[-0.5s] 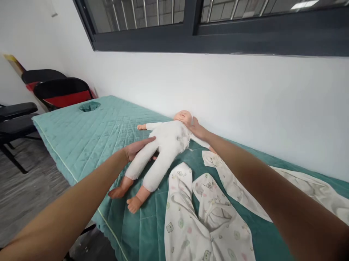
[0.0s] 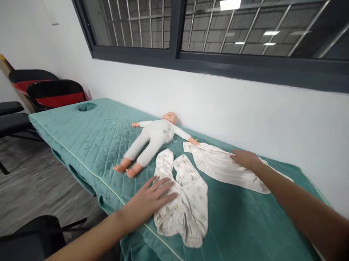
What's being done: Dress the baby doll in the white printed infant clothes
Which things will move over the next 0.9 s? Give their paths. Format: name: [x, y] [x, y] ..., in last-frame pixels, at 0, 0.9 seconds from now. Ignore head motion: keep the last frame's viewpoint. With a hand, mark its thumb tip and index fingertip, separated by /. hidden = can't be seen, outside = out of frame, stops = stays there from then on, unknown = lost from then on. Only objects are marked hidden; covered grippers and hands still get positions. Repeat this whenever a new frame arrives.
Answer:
white baby pants with pale animal print: [183, 197] [255, 252]
white baby shirt with pale animal print: [226, 165] [235, 231]
left hand: [162, 198]/[177, 194] [277, 231]/[269, 225]
right hand: [231, 155]/[233, 157] outside/[252, 226]

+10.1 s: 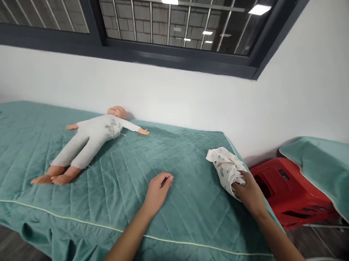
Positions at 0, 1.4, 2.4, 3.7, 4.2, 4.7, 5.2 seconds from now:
white baby shirt with teal print: hidden [170, 165] [172, 168] [175, 168] [176, 167] [172, 166] [168, 170]
white baby pants with teal print: hidden [222, 170] hidden [234, 177] [237, 178] stops
left hand: [173, 175]/[175, 180] [149, 166]/[150, 159] [150, 167]/[153, 161] [154, 167]/[155, 162] [155, 166]/[156, 162] [153, 165]/[156, 164] [154, 163]/[157, 165]

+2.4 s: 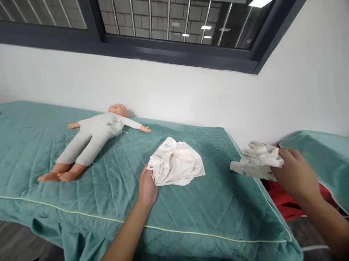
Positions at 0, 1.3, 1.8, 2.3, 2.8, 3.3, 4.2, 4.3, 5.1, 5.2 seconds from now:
white baby shirt with teal print: [176, 163] [178, 163] [179, 163] [175, 161] [172, 165] [169, 166] [201, 156] [199, 173] [179, 145] [178, 147]
left hand: [154, 163]/[156, 157] [158, 163]/[158, 158] [159, 161]/[160, 158] [157, 160]/[159, 160] [158, 159]/[160, 161] [156, 160]/[159, 162] [169, 147]/[175, 143] [159, 141]/[164, 137] [133, 130]/[139, 123] [130, 132]/[134, 124]

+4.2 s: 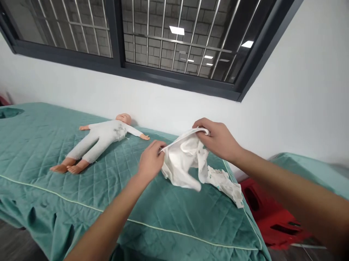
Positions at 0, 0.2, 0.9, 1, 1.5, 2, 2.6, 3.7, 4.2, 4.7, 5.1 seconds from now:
white baby shirt with teal print: [184, 159] [182, 173] [170, 150] [169, 152] [162, 173] [159, 176] [165, 167] [168, 161] stops
left hand: [161, 151]/[167, 149] [155, 145]/[159, 143] [136, 135]/[141, 130] [133, 136]/[137, 131] [140, 149]/[140, 147] [152, 157]/[151, 153] [160, 150]/[159, 144] [162, 144]/[160, 141] [162, 144]/[161, 141] [163, 144]/[161, 141] [168, 151]/[165, 147]
right hand: [201, 131]/[194, 129] [213, 146]/[206, 146] [202, 145]/[192, 142] [202, 148]/[193, 145] [189, 157]/[186, 154] [164, 157]/[168, 156] [173, 154]/[177, 147] [173, 149]/[178, 144] [173, 148]/[178, 144] [174, 149]/[178, 145] [172, 151]/[177, 146]

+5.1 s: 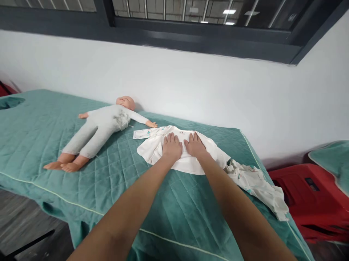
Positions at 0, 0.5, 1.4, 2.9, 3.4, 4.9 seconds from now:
left hand: [181, 142]/[176, 135] [165, 161]/[163, 164] [144, 147]/[140, 143] [142, 134]/[139, 128] [155, 155]/[157, 150] [153, 159]/[158, 156]
right hand: [185, 140]/[191, 134] [188, 170]/[186, 170] [177, 151]/[178, 147] [179, 135]/[178, 131] [179, 136]/[179, 134] [216, 152]/[222, 154]

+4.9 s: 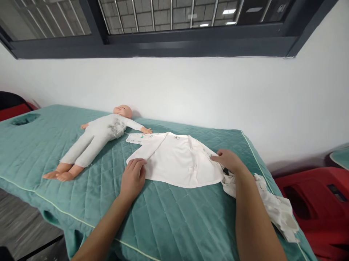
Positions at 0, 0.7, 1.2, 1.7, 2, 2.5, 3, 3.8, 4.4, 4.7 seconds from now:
left hand: [142, 167]/[148, 163] [175, 162]/[178, 156] [175, 163]/[178, 158] [182, 166]/[184, 160] [184, 167]/[186, 163] [178, 163]/[179, 165] [178, 163]/[180, 166] [177, 158]/[177, 151] [168, 143]/[164, 135] [167, 142]/[163, 134]
right hand: [212, 157]/[217, 158] [220, 149]/[218, 142] [227, 153]/[228, 147] [180, 153]/[181, 150] [184, 154]/[182, 154] [191, 147]/[191, 150] [213, 149]/[211, 146] [191, 149]/[194, 142] [200, 150]/[192, 141] [202, 151]/[193, 143]

